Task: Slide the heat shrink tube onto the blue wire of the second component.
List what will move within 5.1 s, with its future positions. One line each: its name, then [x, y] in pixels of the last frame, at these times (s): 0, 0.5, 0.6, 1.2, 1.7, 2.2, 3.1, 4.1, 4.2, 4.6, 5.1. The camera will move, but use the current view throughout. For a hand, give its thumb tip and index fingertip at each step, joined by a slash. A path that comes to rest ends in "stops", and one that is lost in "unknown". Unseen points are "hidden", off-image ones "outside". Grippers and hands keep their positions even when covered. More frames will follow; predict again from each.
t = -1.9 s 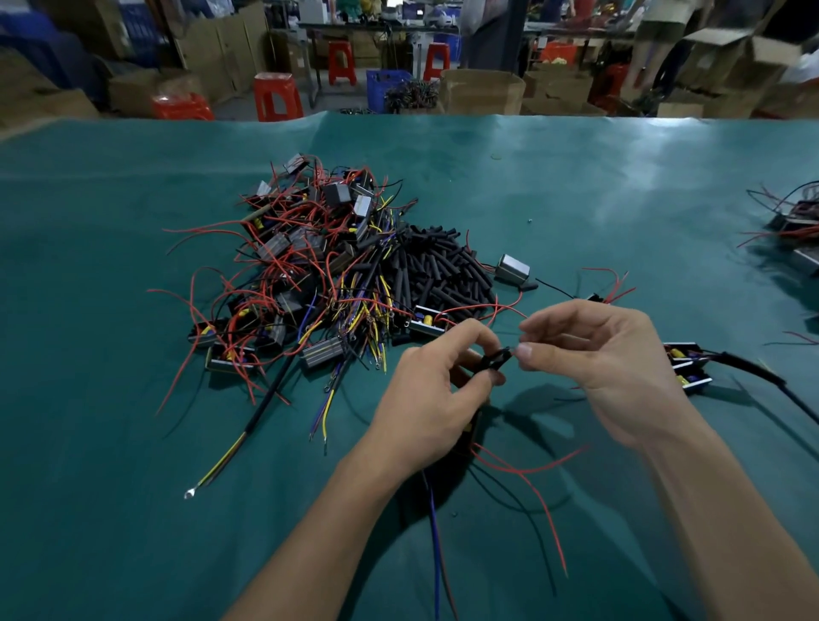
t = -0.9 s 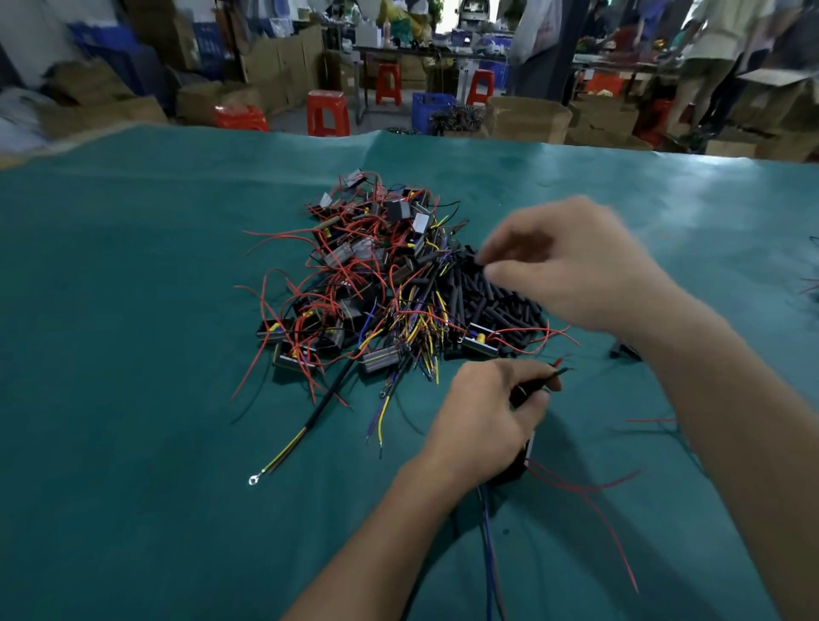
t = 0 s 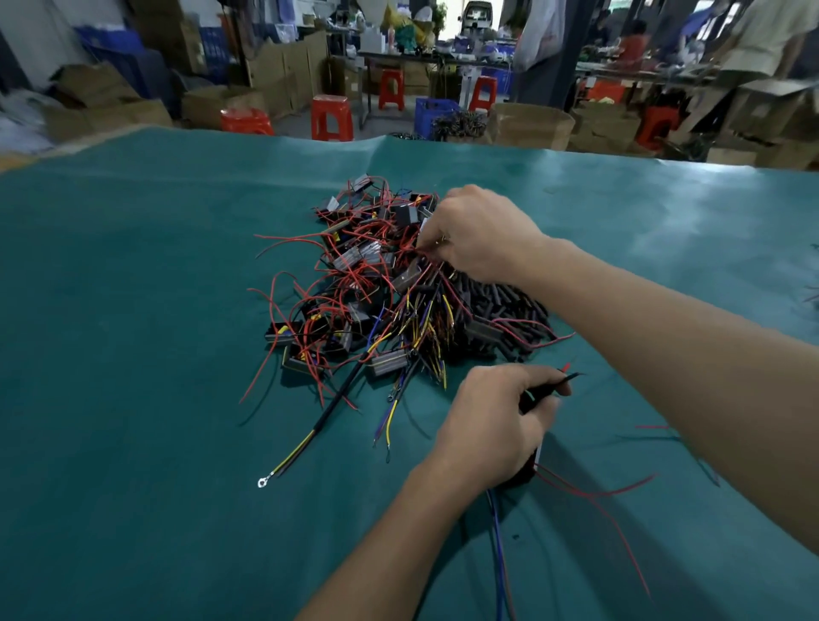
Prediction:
black sleeved three-wire cable with ring terminal: [433, 246] [495, 201] [547, 212] [642, 443] [644, 454] [620, 465] [592, 465] [560, 462] stops
left hand: [555, 398]/[568, 392] [556, 395]/[566, 392] [560, 395]/[569, 390] [561, 382]/[563, 387] [566, 384]/[572, 379] [551, 383]/[561, 389] [562, 382]/[560, 388] [560, 385]/[574, 377] [562, 383]/[573, 374] [557, 384]/[556, 387] [557, 385]/[562, 393]
right hand: [438, 245]/[417, 249] [448, 223]/[450, 229] [482, 221]/[489, 230] [627, 368]/[629, 368] [605, 379]/[623, 373] [596, 393]/[602, 371] [574, 380]/[578, 384] [561, 387]/[570, 386] [563, 386]/[570, 388] [587, 378]/[586, 371] [569, 377]/[560, 366]

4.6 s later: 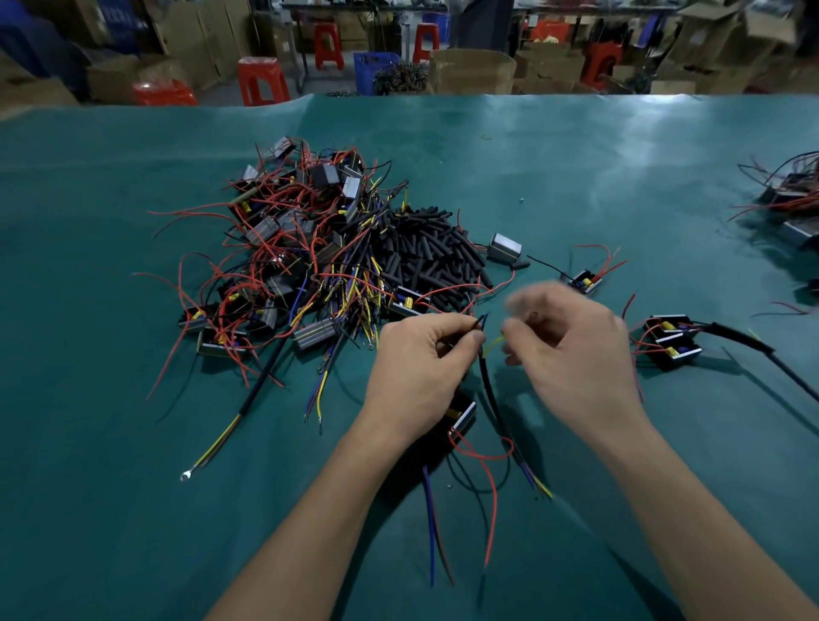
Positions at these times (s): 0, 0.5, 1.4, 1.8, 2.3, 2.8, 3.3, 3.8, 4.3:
black sleeved three-wire cable with ring terminal: [495, 407] [494, 407] [497, 413] [500, 415] [498, 419] [499, 424] [500, 429] [491, 437] [492, 438]
left hand: [481, 331]/[482, 334] [481, 332]/[487, 340] [482, 331]/[478, 343] [487, 335]/[484, 333] [481, 342]/[486, 334] [486, 344]/[491, 341] [487, 343]/[491, 340] [489, 346]/[494, 338] [491, 347]/[496, 347]
right hand: [510, 322]/[507, 314] [490, 322]/[479, 313] [486, 328]/[494, 327] [497, 325]/[498, 325] [492, 340]/[498, 336] [492, 348]/[503, 348] [495, 343]/[502, 345] [500, 359]/[493, 349] [496, 350]/[512, 357]

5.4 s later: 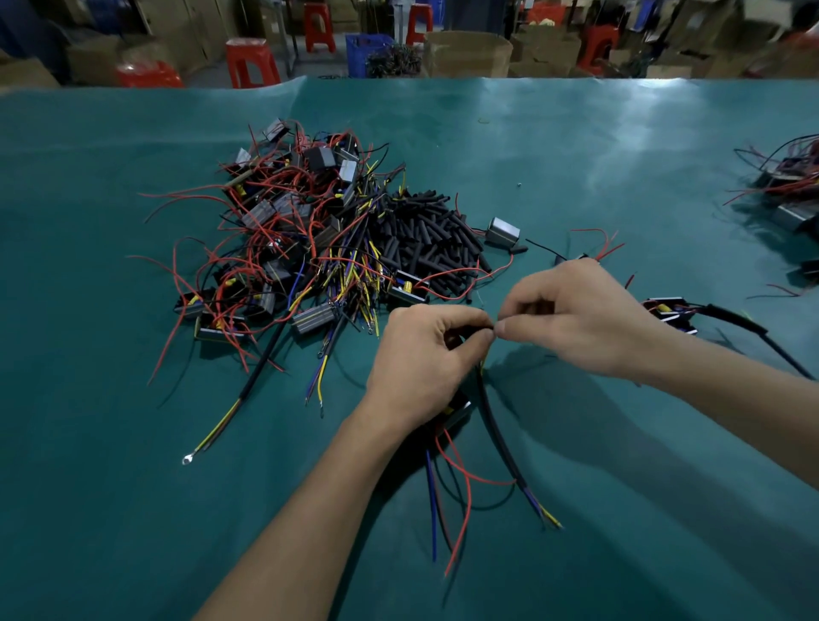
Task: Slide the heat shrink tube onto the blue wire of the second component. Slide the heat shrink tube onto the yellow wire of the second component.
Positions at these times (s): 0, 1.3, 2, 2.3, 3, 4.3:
metal-cased driver module assembly with red wires and black sleeves: [454, 412] [452, 411] [456, 396] stops
black sleeved three-wire cable with ring terminal: [491, 425] [486, 428] [493, 418] [488, 421] [483, 404] [466, 390]
left hand: [486, 332]/[494, 332] [489, 333]/[494, 331] [488, 330]/[476, 310] [488, 328]/[474, 316] [477, 324]/[493, 301] [478, 311]/[481, 301]
right hand: [497, 328]/[511, 338] [502, 327]/[513, 344] [509, 314]/[507, 316] [493, 331]/[498, 301] [507, 318]/[514, 295] [522, 329]/[556, 325]

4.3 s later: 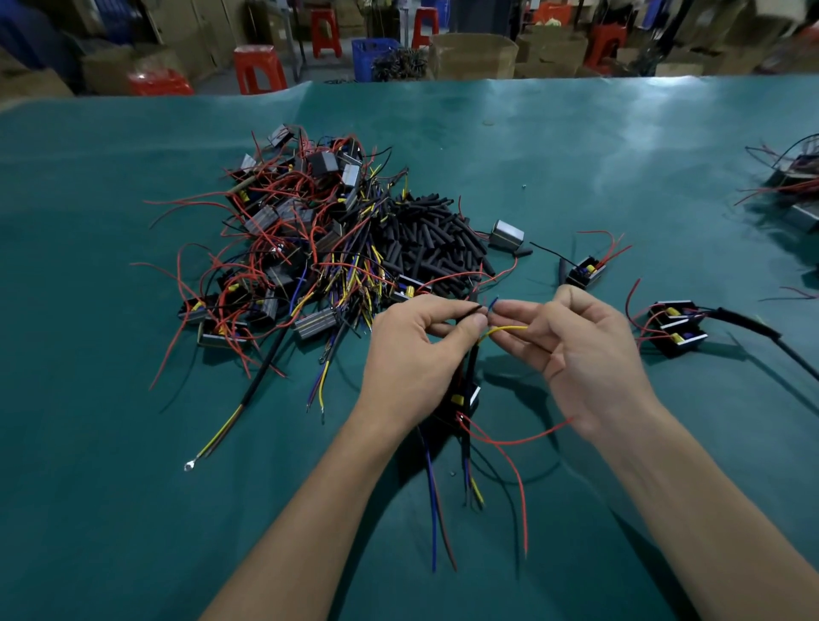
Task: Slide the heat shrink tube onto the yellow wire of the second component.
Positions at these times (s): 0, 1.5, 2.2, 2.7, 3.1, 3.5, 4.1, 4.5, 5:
black sleeved three-wire cable with ring terminal: [468, 397] [529, 354] [498, 378] [486, 383] [486, 385] [489, 384] [492, 379] [488, 383] [487, 385]
left hand: [480, 316]/[484, 306] [471, 311]/[479, 305] [471, 309]/[477, 303] [474, 309]/[484, 308] [471, 305]/[481, 314] [463, 307]/[483, 308] [483, 320]/[490, 313] [478, 316]/[480, 307] [476, 318]/[482, 305]
right hand: [526, 334]/[560, 330] [504, 333]/[492, 320] [475, 338]/[484, 320] [479, 329]/[481, 324] [485, 320]/[496, 322] [489, 325]/[503, 320] [518, 317]/[507, 319] [495, 317]/[489, 309] [489, 330]/[486, 315]

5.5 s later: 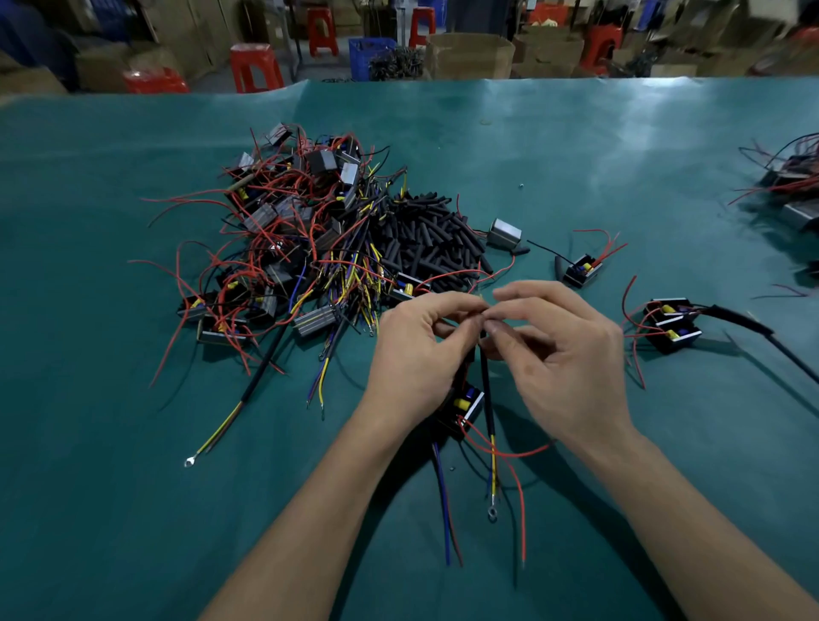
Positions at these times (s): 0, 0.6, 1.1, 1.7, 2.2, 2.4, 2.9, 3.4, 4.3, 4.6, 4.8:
right hand: [494, 318]/[487, 315] [498, 312]/[492, 308] [496, 315]/[496, 309] [500, 303]/[504, 302] [491, 315]/[496, 314] [491, 315]/[496, 317] [499, 328]/[502, 329] [505, 331]/[502, 310] [504, 337]/[506, 346] [501, 337]/[502, 318] [506, 326]/[505, 323]

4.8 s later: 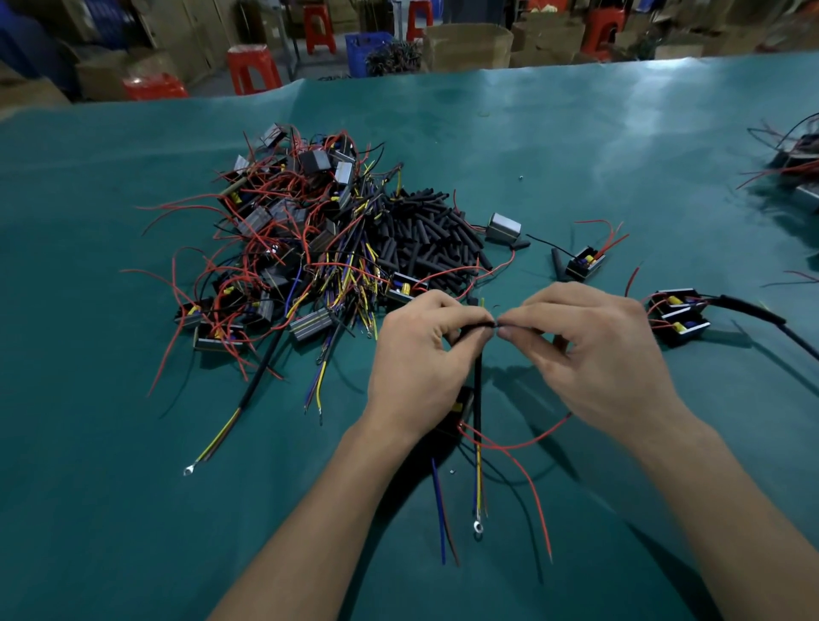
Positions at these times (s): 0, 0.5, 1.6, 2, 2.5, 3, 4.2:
metal-cased driver module assembly with red wires and black sleeves: [458, 407] [458, 409] [458, 411] [454, 417] [455, 422] [456, 429] [450, 431]
black sleeved three-wire cable with ring terminal: [477, 389] [479, 391] [480, 388] [476, 393] [474, 397] [473, 408] [472, 412]
left hand: [488, 327]/[493, 319] [488, 329]/[495, 316] [492, 328]/[492, 309] [490, 333]/[494, 311] [489, 337]/[486, 315] [493, 336]/[490, 322] [504, 332]/[498, 326]
right hand: [505, 323]/[505, 320] [499, 335]/[503, 342] [504, 313]/[502, 309] [501, 306]/[497, 306] [506, 313]/[499, 313] [506, 314]/[498, 313] [515, 314]/[502, 299]

